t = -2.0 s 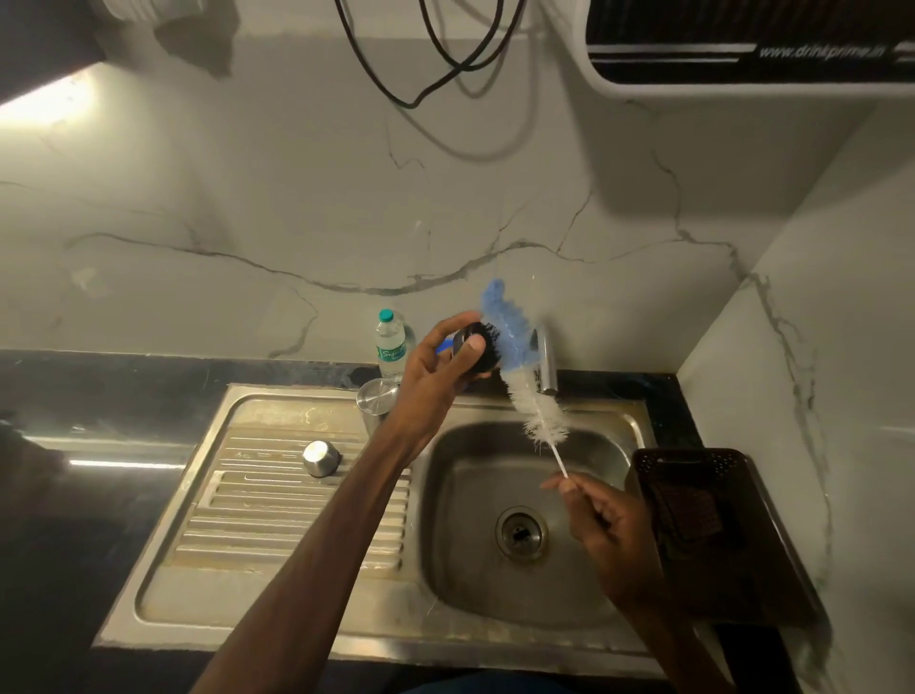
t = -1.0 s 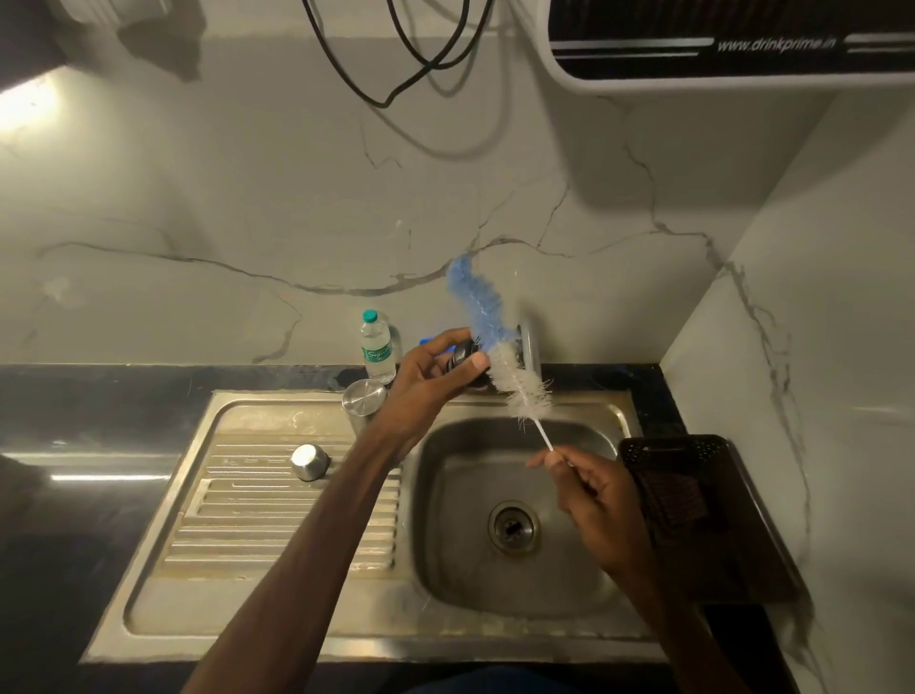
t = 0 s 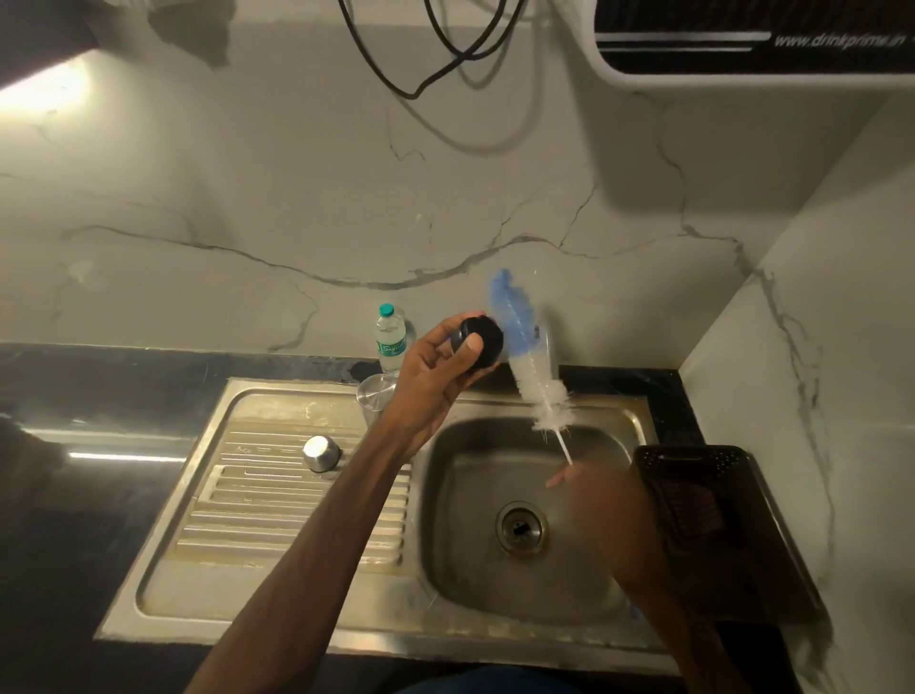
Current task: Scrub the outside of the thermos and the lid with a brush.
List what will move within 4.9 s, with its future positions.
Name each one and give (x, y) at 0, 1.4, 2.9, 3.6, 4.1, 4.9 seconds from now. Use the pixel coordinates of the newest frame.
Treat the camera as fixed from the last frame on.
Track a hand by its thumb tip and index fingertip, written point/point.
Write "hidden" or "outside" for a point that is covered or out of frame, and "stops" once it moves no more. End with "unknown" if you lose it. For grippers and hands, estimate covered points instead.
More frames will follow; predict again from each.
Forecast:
blue and white bottle brush: (550, 414) (581, 350) (544, 394) (545, 391) (551, 380) (548, 388)
black thermos stopper: (479, 342) (552, 407) (502, 375) (502, 385) (506, 376) (490, 352)
left hand: (474, 342)/(481, 324) (529, 390)/(535, 372) (518, 394)/(509, 355) (525, 404)/(509, 356) (531, 395)/(518, 351) (509, 367)/(500, 333)
right hand: (577, 469)/(556, 482) (561, 414)/(545, 403) (573, 446)/(550, 471) (569, 447)/(550, 462) (572, 434)/(553, 449) (571, 442)/(552, 459)

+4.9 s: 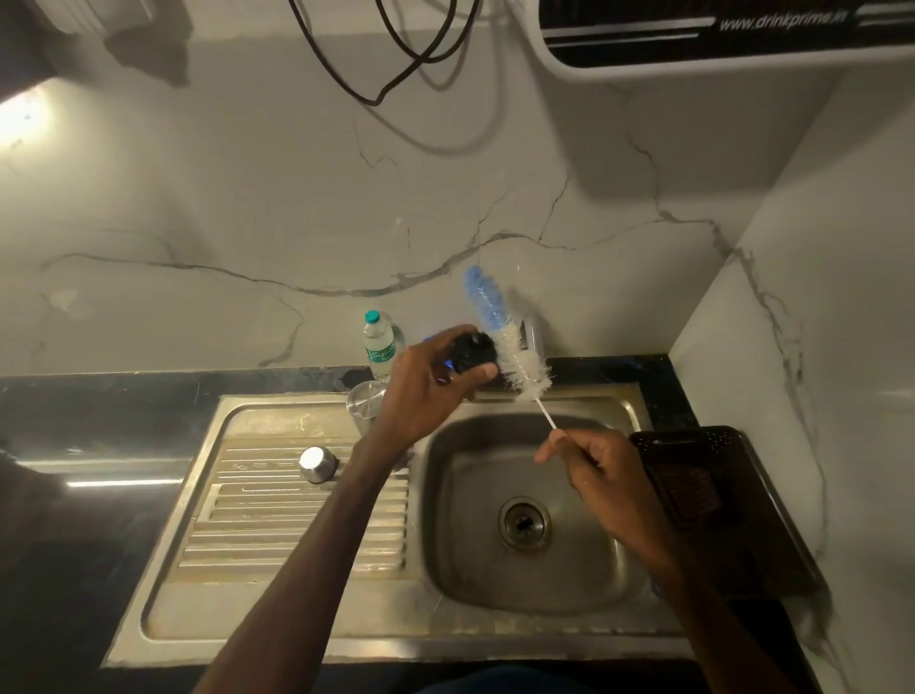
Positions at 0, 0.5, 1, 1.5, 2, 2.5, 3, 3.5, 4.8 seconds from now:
blue and white bottle brush: (532, 384) (530, 390) (519, 391) (490, 374) (449, 375) (437, 384) (417, 389) (418, 377) (428, 395)
black thermos stopper: (472, 352) (471, 358) (470, 377) (475, 423) (444, 424) (427, 432) (405, 431) (321, 409) (354, 450)
left hand: (491, 366)/(481, 331) (493, 370)/(486, 337) (491, 391)/(482, 361) (493, 446)/(481, 397) (465, 440)/(452, 395) (446, 455)/(437, 404) (417, 456)/(411, 402) (344, 428)/(315, 393) (362, 467)/(349, 441)
right hand: (559, 435)/(541, 454) (558, 445)/(542, 465) (546, 443)/(530, 461) (503, 396)/(492, 427) (465, 405)/(457, 431) (456, 424)/(445, 451) (438, 417)/(420, 450) (418, 403)/(404, 420) (425, 422)/(417, 436)

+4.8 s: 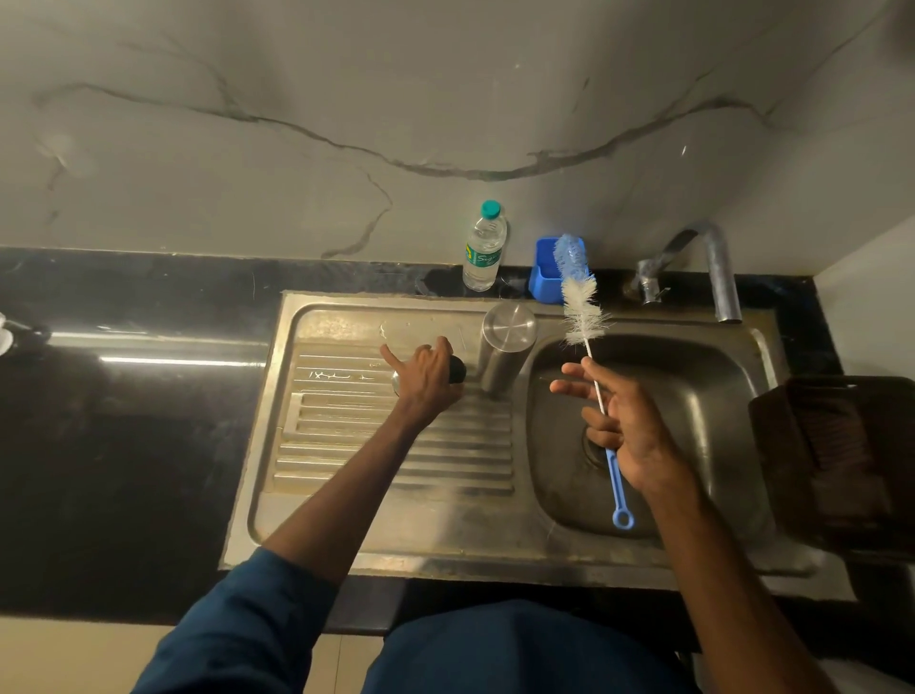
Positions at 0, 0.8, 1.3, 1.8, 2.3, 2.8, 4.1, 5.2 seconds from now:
blue and white bottle brush: (585, 328) (585, 338) (613, 360) (678, 397) (775, 399) (796, 408) (862, 391) (847, 391)
steel thermos cup lid: (399, 381) (419, 380) (450, 429) (600, 442) (651, 321) (675, 329) (678, 329) (716, 311)
left hand: (461, 388)/(444, 358) (426, 383)/(415, 365) (471, 454)/(443, 416) (589, 429)/(601, 443) (647, 307)/(647, 315) (683, 316)/(665, 322) (698, 319)/(675, 322) (719, 299)/(690, 304)
right hand: (583, 362)/(563, 373) (583, 373)/(563, 383) (616, 401)/(592, 409) (705, 446)/(686, 443) (819, 427)/(800, 444) (841, 430)/(827, 442) outside (897, 414)/(879, 447)

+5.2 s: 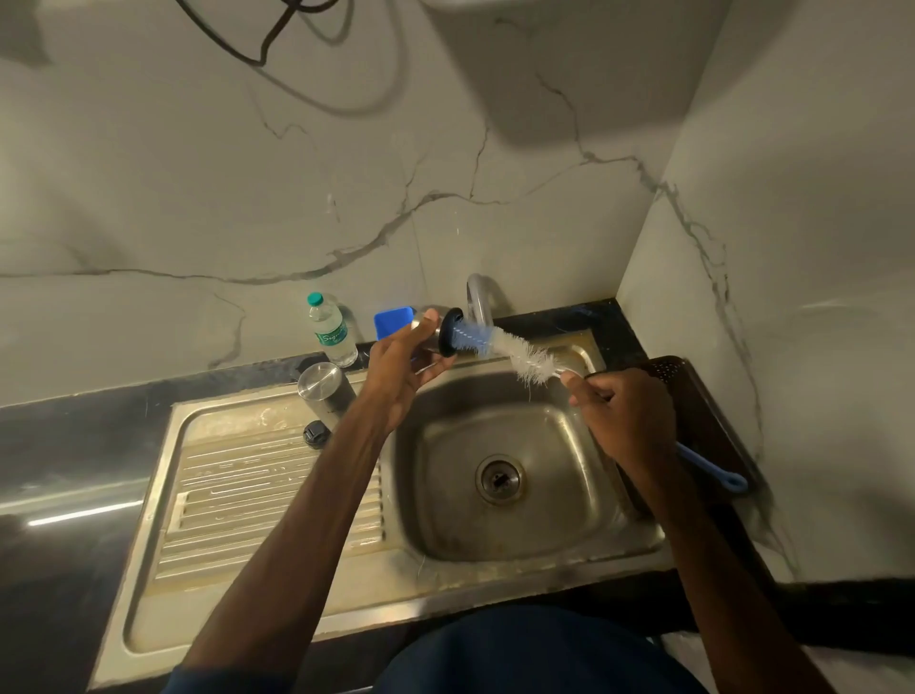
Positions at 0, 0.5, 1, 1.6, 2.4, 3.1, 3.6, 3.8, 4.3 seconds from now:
blue and white bottle brush: (536, 365) (527, 370) (529, 378) (524, 389) (529, 372) (542, 363) (552, 356) (556, 352) (551, 370)
steel thermos cup lid: (442, 331) (428, 317) (426, 313) (426, 321) (414, 326) (438, 332) (437, 341) (424, 329) (435, 316)
left hand: (432, 321)/(434, 331) (417, 309)/(422, 316) (420, 305)/(424, 314) (420, 315)/(426, 323) (418, 321)/(423, 326) (440, 331)/(439, 326) (437, 335)/(440, 332) (428, 324)/(432, 322) (422, 308)/(431, 317)
right hand: (566, 372)/(576, 401) (558, 378)/(582, 417) (562, 387)/(581, 425) (551, 399)/(567, 437) (561, 381)/(575, 419) (576, 369)/(588, 408) (586, 360)/(596, 393) (590, 355)/(598, 386) (585, 383)/(596, 414)

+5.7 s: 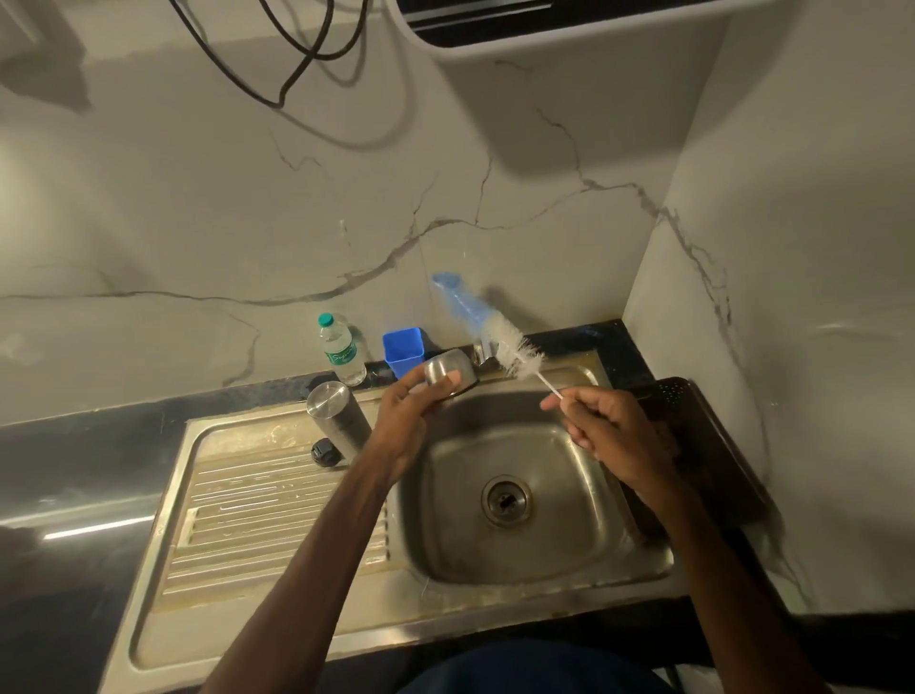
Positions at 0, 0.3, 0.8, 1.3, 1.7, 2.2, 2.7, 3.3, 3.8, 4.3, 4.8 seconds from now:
blue and white bottle brush: (525, 361) (511, 379) (513, 366) (510, 377) (495, 391) (499, 389) (497, 377) (499, 376) (508, 385) (506, 393) (505, 381)
steel thermos cup lid: (450, 372) (449, 381) (449, 372) (453, 382) (452, 385) (459, 391) (461, 382) (454, 376) (446, 369) (449, 382) (456, 380)
left hand: (456, 380)/(458, 370) (455, 384)/(454, 366) (446, 370)/(458, 364) (430, 370)/(457, 366) (436, 374)/(461, 372) (450, 381)/(456, 376) (470, 379)/(463, 362) (457, 369)/(456, 355) (435, 361)/(450, 351) (437, 359)/(443, 362) (449, 365)/(464, 360)
right hand: (567, 399)/(547, 405) (553, 415)/(531, 420) (555, 417)/(531, 411) (552, 423)/(529, 420) (540, 432)/(517, 431) (543, 433)/(520, 429) (540, 422)/(516, 416) (541, 424)/(517, 415) (550, 441)/(526, 430) (548, 448)/(524, 438) (545, 435)/(521, 428)

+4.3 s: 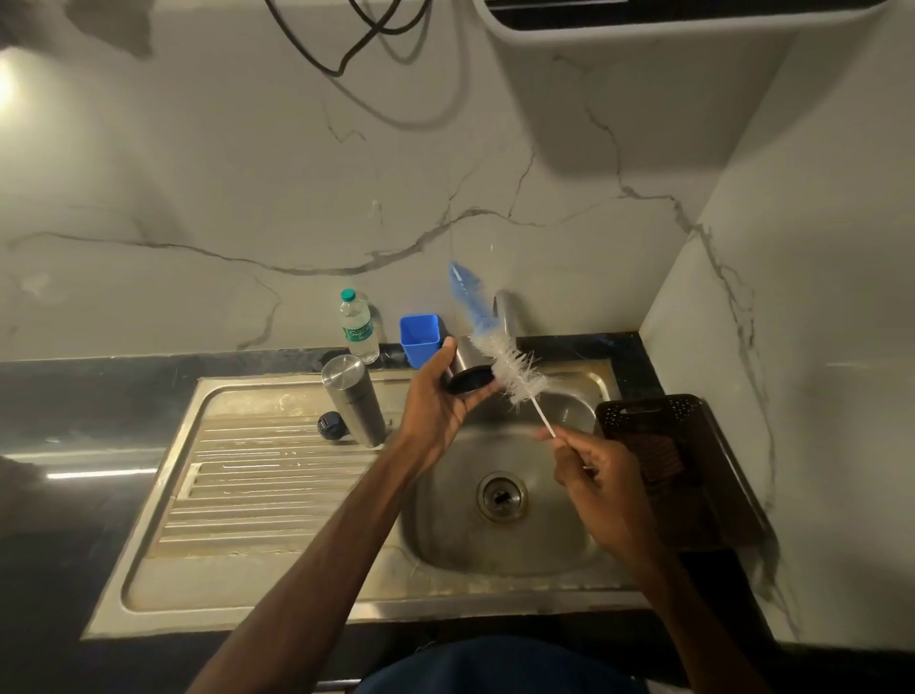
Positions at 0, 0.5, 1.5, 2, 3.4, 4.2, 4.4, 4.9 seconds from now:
blue and white bottle brush: (523, 384) (524, 372) (513, 351) (511, 356) (508, 351) (525, 390) (510, 371) (513, 373)
steel thermos cup lid: (467, 366) (475, 365) (493, 367) (480, 360) (462, 350) stops
left hand: (460, 342)/(463, 346) (471, 349)/(485, 346) (476, 357)/(500, 359) (471, 346)/(486, 344) (467, 351)/(476, 341) (434, 350)/(454, 344) (456, 341)/(473, 340) (449, 344)/(455, 341)
right hand: (559, 442)/(536, 430) (557, 430)/(534, 420) (545, 408)/(523, 401) (542, 411)/(522, 401) (540, 408)/(521, 399) (555, 449)/(534, 437) (542, 434)/(520, 424) (544, 436)/(522, 429)

